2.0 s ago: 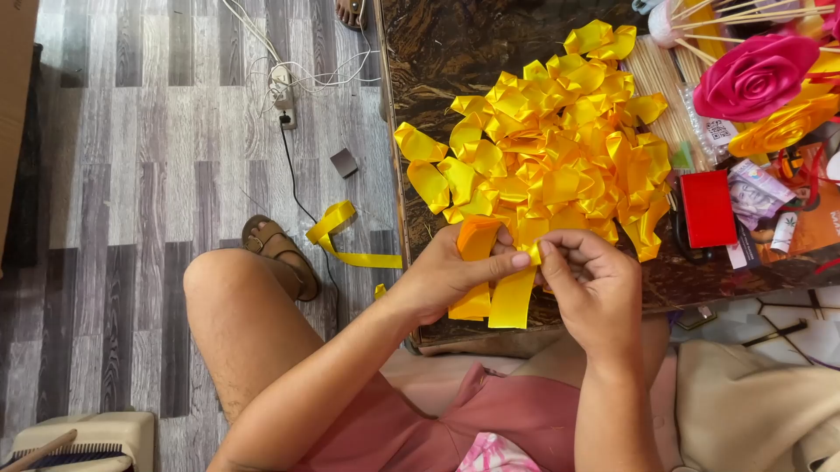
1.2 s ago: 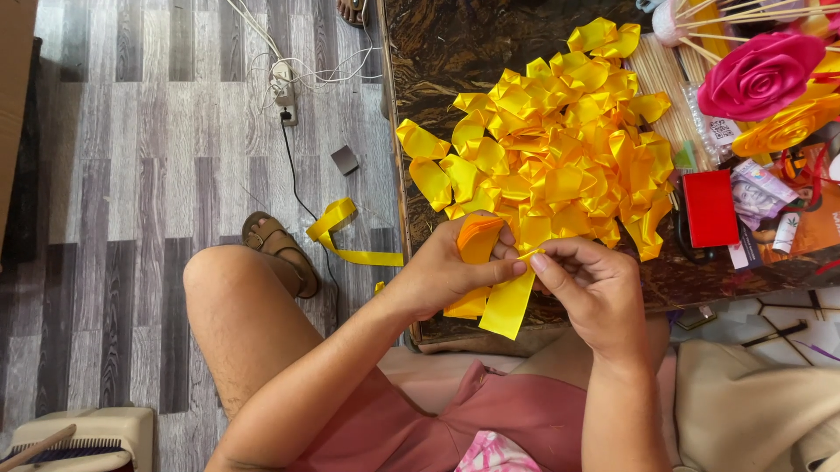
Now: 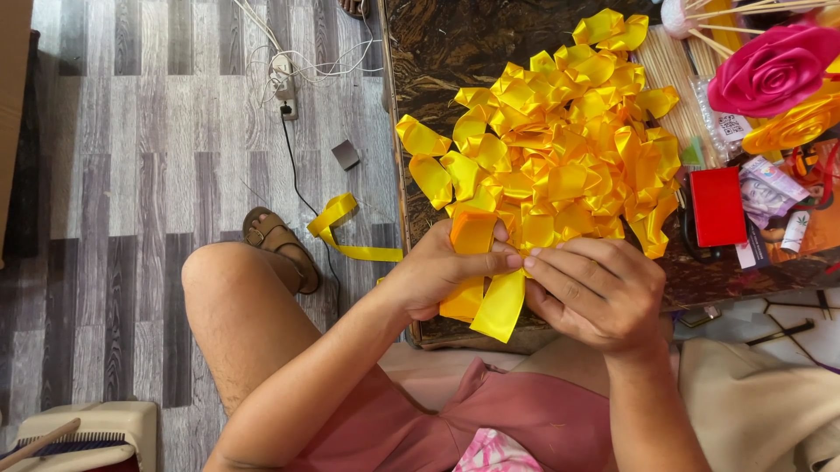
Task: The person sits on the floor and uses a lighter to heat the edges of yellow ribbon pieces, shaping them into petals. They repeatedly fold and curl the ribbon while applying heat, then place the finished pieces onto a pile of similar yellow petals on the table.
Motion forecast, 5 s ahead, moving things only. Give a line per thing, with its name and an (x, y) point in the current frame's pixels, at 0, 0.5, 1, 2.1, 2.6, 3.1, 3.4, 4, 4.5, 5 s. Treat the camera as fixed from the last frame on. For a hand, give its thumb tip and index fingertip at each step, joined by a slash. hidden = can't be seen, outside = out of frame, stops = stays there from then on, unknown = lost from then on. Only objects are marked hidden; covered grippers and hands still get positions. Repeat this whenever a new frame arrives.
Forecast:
stack of orange-yellow ribbon strips: (470, 249) (469, 249) (466, 246) (436, 223) stops
yellow ribbon piece: (501, 302) (509, 301) (506, 305) (489, 248) (491, 247) (493, 246) (491, 246) (491, 245) (492, 247) (498, 263)
blue lighter: hidden hidden hidden (527, 281) (517, 265) (518, 257) (517, 256) (516, 256) (521, 255) (564, 245)
left hand: (516, 263)/(509, 239) (516, 261)/(506, 243) (513, 266)/(504, 245) (486, 217)/(466, 206) (495, 231)/(477, 213) stops
right hand: (528, 265)/(522, 260) (533, 270)/(522, 263) (528, 267)/(522, 262) (508, 293)/(495, 288) (535, 235)/(496, 276) (535, 222)/(497, 263) (535, 227)/(498, 265) (533, 226)/(496, 267) (547, 228)/(502, 268) (503, 237)/(546, 252)

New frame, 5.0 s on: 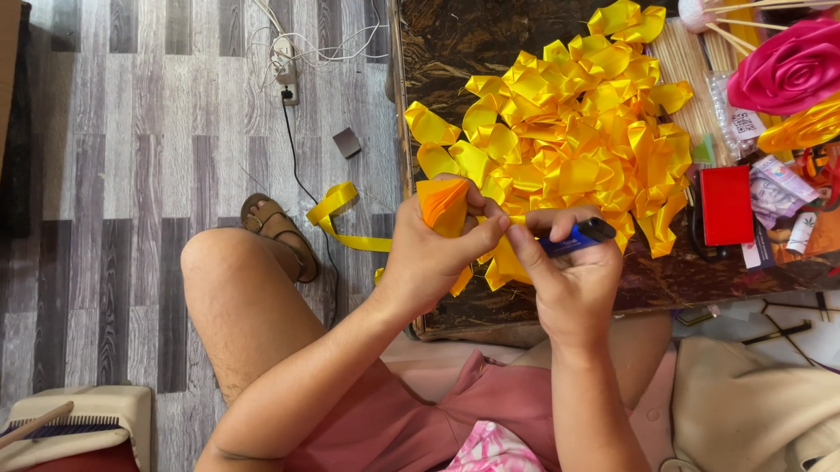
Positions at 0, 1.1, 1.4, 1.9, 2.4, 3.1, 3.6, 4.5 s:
yellow ribbon piece: (507, 254) (496, 211) (499, 203) (503, 197) (498, 193) (500, 199) (506, 206) (524, 218)
blue lighter: (575, 239) (568, 280) (588, 262) (583, 236) (573, 243) (565, 296) (556, 302) (595, 236)
left hand: (507, 223)/(486, 207) (493, 193)/(491, 185) (494, 201)/(490, 191) (508, 231)/(488, 195) (497, 219)/(481, 188) (498, 221)/(482, 195) (504, 227)/(488, 200) (512, 249)/(498, 205)
right hand: (512, 228)/(555, 245) (507, 238)/(545, 274) (512, 228)/(552, 264) (516, 221)/(558, 247) (497, 222)/(543, 252) (519, 231)/(547, 275) (515, 245)/(533, 274) (518, 242)/(570, 251)

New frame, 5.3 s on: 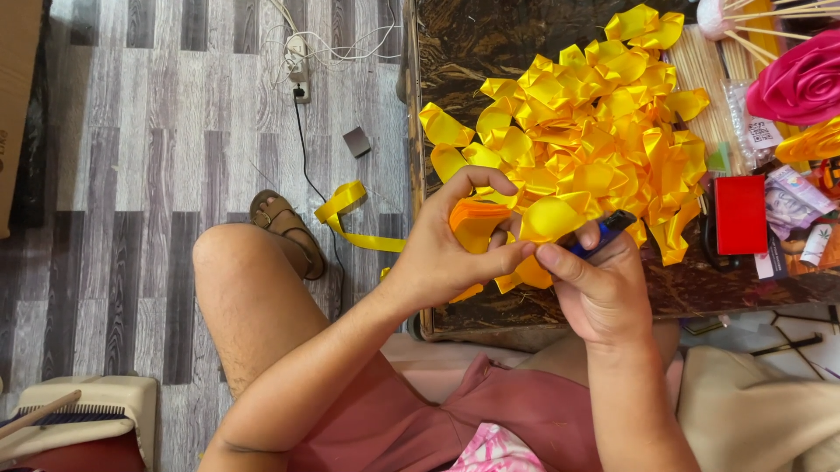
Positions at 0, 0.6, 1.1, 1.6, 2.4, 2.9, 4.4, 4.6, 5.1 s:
yellow ribbon piece: (551, 219) (538, 234) (533, 242) (535, 238) (540, 223) (540, 220) hidden hidden hidden
yellow ribbon piece: hidden hidden hidden hidden hidden hidden (498, 226) (532, 214) (514, 280)
blue lighter: (601, 233) (567, 255) (552, 264) (549, 263) (601, 257) (606, 247) (589, 226) (644, 226) (614, 230)
left hand: (524, 252)/(513, 190) (517, 259)/(502, 204) (522, 264)/(506, 211) (517, 259)/(503, 206) (514, 246)/(495, 202) (512, 250)/(506, 195) (534, 247)/(529, 213) (517, 199)/(524, 204) (527, 230)/(518, 220)
right hand: (540, 249)/(589, 249) (582, 239)/(566, 278) (565, 247)/(586, 290) (563, 249)/(581, 290) (536, 266)/(574, 262) (554, 233)/(585, 256) (529, 216)/(570, 232) (574, 216)/(616, 233) (555, 239)/(591, 233)

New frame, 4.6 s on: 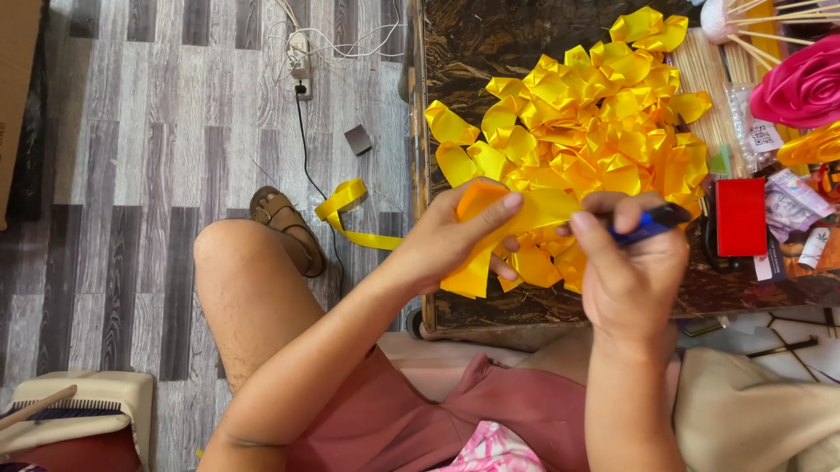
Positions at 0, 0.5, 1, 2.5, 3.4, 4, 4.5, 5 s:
stack of orange-yellow ribbon strips: (475, 233) (480, 224) (483, 225) (477, 226) (476, 226) (482, 225) (460, 203) (463, 209)
yellow ribbon piece: (535, 212) (517, 277) (511, 287) (507, 292) (513, 289) (522, 297) (504, 242) (505, 241)
blue lighter: (647, 226) (617, 229) (601, 228) (591, 314) (569, 321) (576, 327) (549, 291) (537, 257)
left hand: (522, 197)/(527, 202) (531, 228)/(522, 218) (526, 249)/(511, 231) (525, 249)/(517, 219) (523, 243)/(513, 218) (528, 247)/(517, 231) (512, 215)/(483, 186) (515, 224)/(496, 192)
right hand: (578, 215)/(618, 232) (558, 237)/(594, 232) (545, 240)/(578, 231) (533, 253)/(561, 290) (543, 254)/(556, 282) (544, 268)/(564, 292) (564, 267)/(525, 305) (557, 223)/(518, 275)

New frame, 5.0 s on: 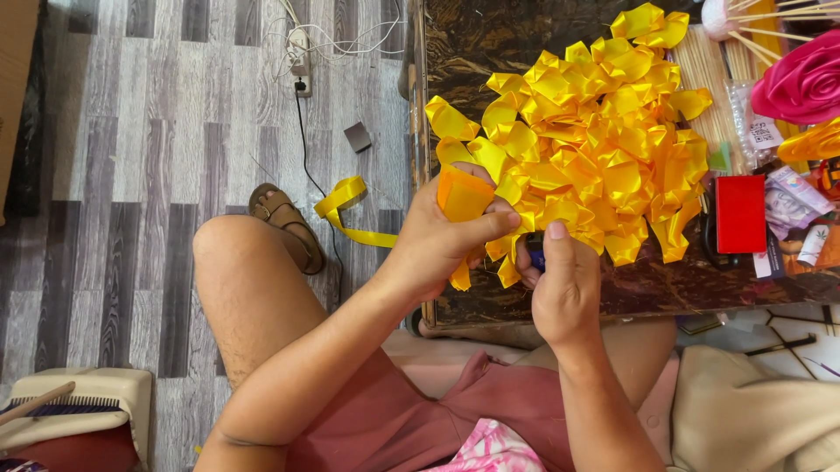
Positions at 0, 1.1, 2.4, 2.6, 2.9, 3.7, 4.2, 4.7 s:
yellow ribbon piece: (505, 237) (512, 239) (521, 249) (536, 220) (517, 202) (523, 192) (516, 190) (516, 191)
blue lighter: (537, 253) (589, 244) (600, 237) (620, 225) (605, 285) (605, 233) (596, 241) (591, 289)
left hand: (516, 220)/(496, 188) (514, 218)/(496, 187) (510, 207)/(494, 180) (534, 229)/(521, 204) (511, 196)/(505, 190) (539, 241)/(521, 195) (519, 220)/(504, 187) (516, 214)/(502, 185)
right hand: (558, 219)/(518, 271) (521, 235)/(563, 246) (528, 237)/(576, 242) (554, 217)/(598, 231) (540, 242)/(572, 274) (544, 213)/(583, 236) (530, 224)/(571, 246) (531, 236)/(567, 273)

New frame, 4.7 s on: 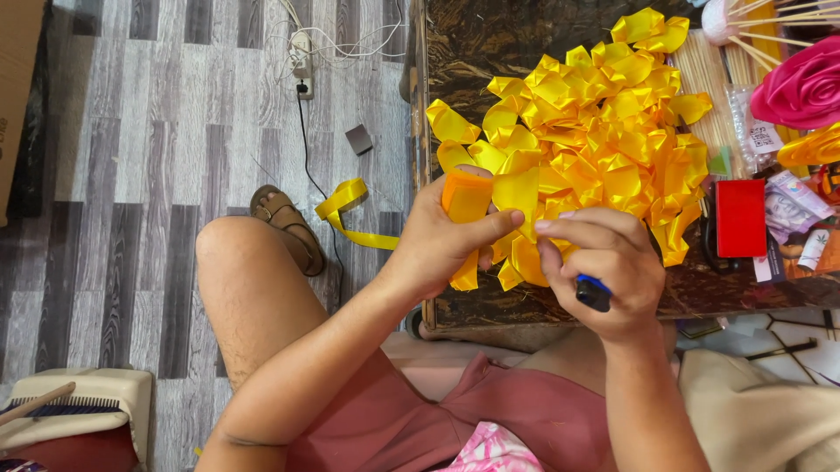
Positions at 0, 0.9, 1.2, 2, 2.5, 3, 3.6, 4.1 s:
stack of orange-yellow ribbon strips: (466, 208) (476, 215) stops
yellow ribbon piece: (517, 194) (533, 201) (539, 216) (559, 209) (565, 214) (539, 220) (534, 227) (536, 228)
blue lighter: (592, 292) (617, 248) (609, 241) (613, 230) (599, 236) (572, 252) (546, 255) (547, 257)
left hand: (517, 217)/(504, 188) (528, 237)/(516, 203) (528, 246)/(518, 205) (531, 250)/(526, 199) (525, 245)/(520, 189) (509, 246)/(507, 186) (515, 266)/(518, 199) (516, 265)/(519, 197)
right hand: (532, 239)/(568, 277) (541, 226)/(585, 257) (535, 240)/(586, 250) (546, 240)/(593, 233) (526, 243)/(573, 240) (594, 241)/(548, 264) (572, 231)/(547, 277) (571, 233)/(548, 279)

